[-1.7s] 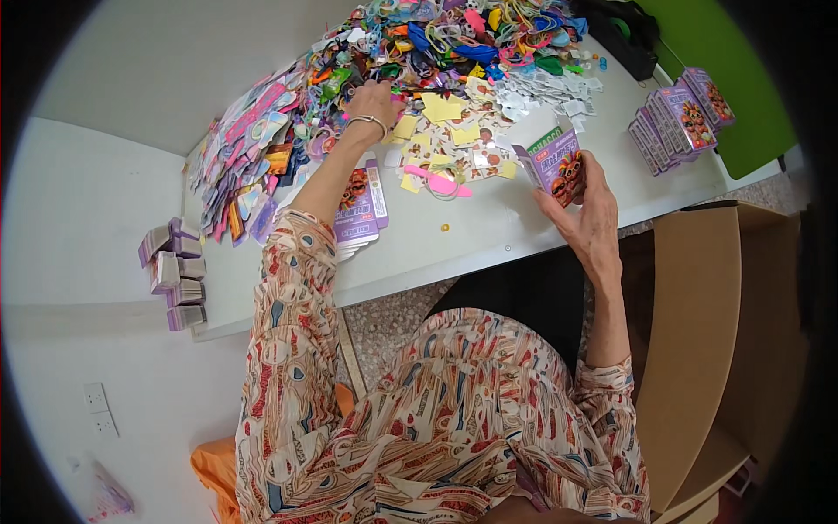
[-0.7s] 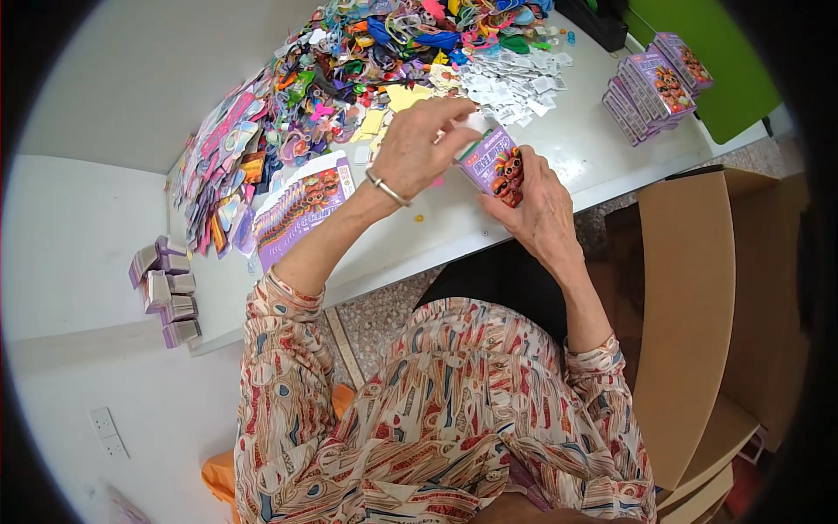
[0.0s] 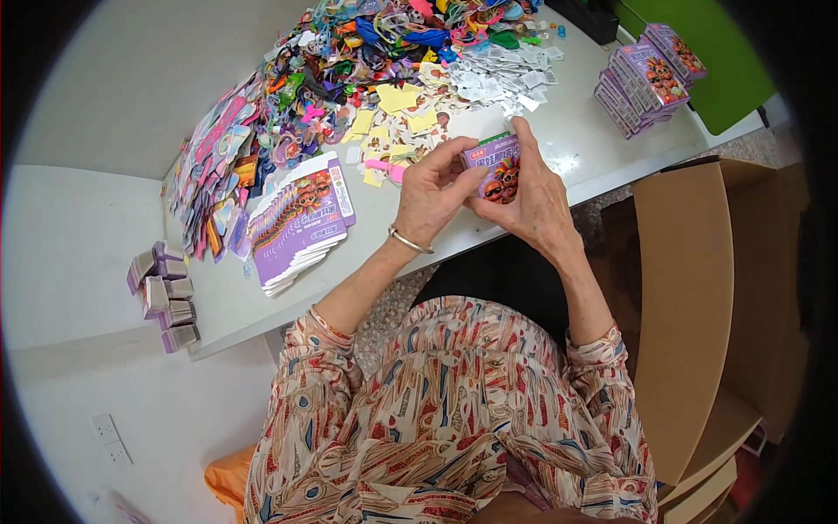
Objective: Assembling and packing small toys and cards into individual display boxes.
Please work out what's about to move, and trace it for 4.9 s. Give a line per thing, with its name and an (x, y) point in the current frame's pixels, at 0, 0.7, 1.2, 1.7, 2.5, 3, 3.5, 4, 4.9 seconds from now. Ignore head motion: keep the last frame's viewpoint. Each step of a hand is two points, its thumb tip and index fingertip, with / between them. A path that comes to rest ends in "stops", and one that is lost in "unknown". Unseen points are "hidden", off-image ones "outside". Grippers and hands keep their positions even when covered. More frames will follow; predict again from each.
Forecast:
purple printed toy box: (496, 169) (496, 176) (499, 181) (514, 186) (516, 183) (508, 184) (522, 182) (517, 183) (516, 198)
left hand: (483, 174)/(476, 139) (478, 156)/(477, 143) (474, 156)/(481, 148) (476, 185)/(489, 159) (498, 155)/(504, 137) (484, 154)/(496, 139) (498, 164)/(497, 138) (487, 162)/(496, 153) (497, 169)/(500, 170)
right hand: (480, 191)/(523, 120) (487, 202)/(512, 130) (494, 210)/(511, 138) (488, 218)/(516, 146) (501, 210)/(528, 138) (498, 216)/(520, 146) (503, 211)/(532, 140) (505, 214)/(532, 142) (506, 230)/(527, 155)

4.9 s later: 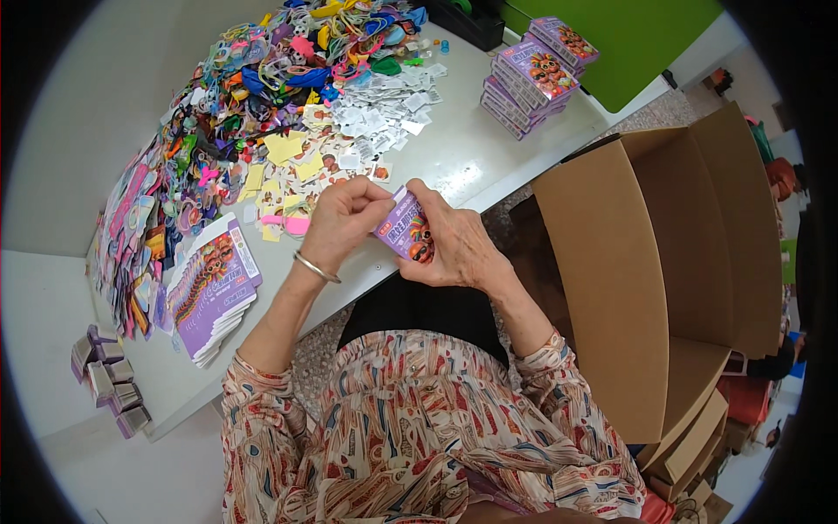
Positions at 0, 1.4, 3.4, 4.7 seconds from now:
purple printed toy box: (407, 228) (422, 219) (556, 33) (556, 33)
purple printed toy box: (224, 257) (224, 257) (229, 254) (346, 225)
left hand: (387, 201)/(391, 201) (389, 225)/(390, 207) (256, 276)/(224, 220) (315, 216)/(315, 188)
right hand: (408, 258)/(416, 180) (412, 249)/(429, 171) (512, 35)/outside (336, 242)/(344, 206)

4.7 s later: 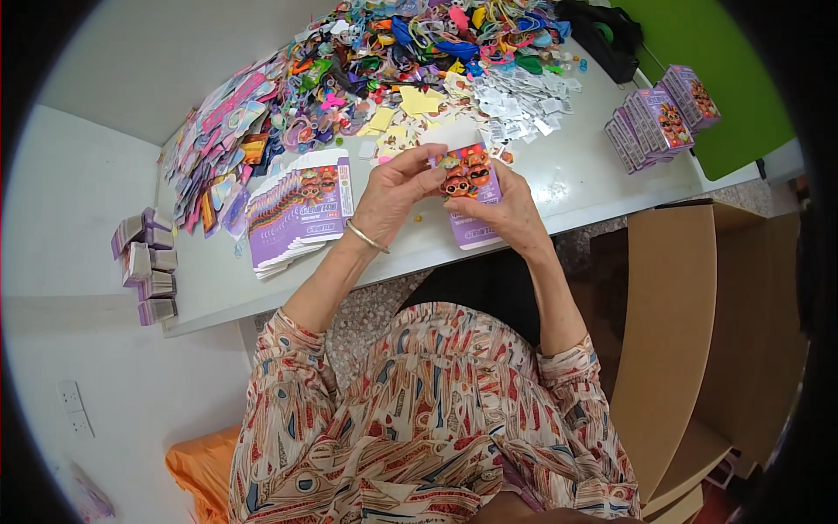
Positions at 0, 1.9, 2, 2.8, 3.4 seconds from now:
purple printed toy box: (470, 191) (486, 235) (485, 236) (491, 248) (517, 176)
left hand: (439, 174)/(443, 149) (464, 199)/(467, 189) (464, 201)/(468, 191) (460, 230)/(468, 201) (454, 186)/(449, 168)
right hand: (451, 205)/(465, 176) (471, 260)/(468, 215) (471, 260)/(468, 216) (478, 259)/(473, 222) (496, 213)/(528, 158)

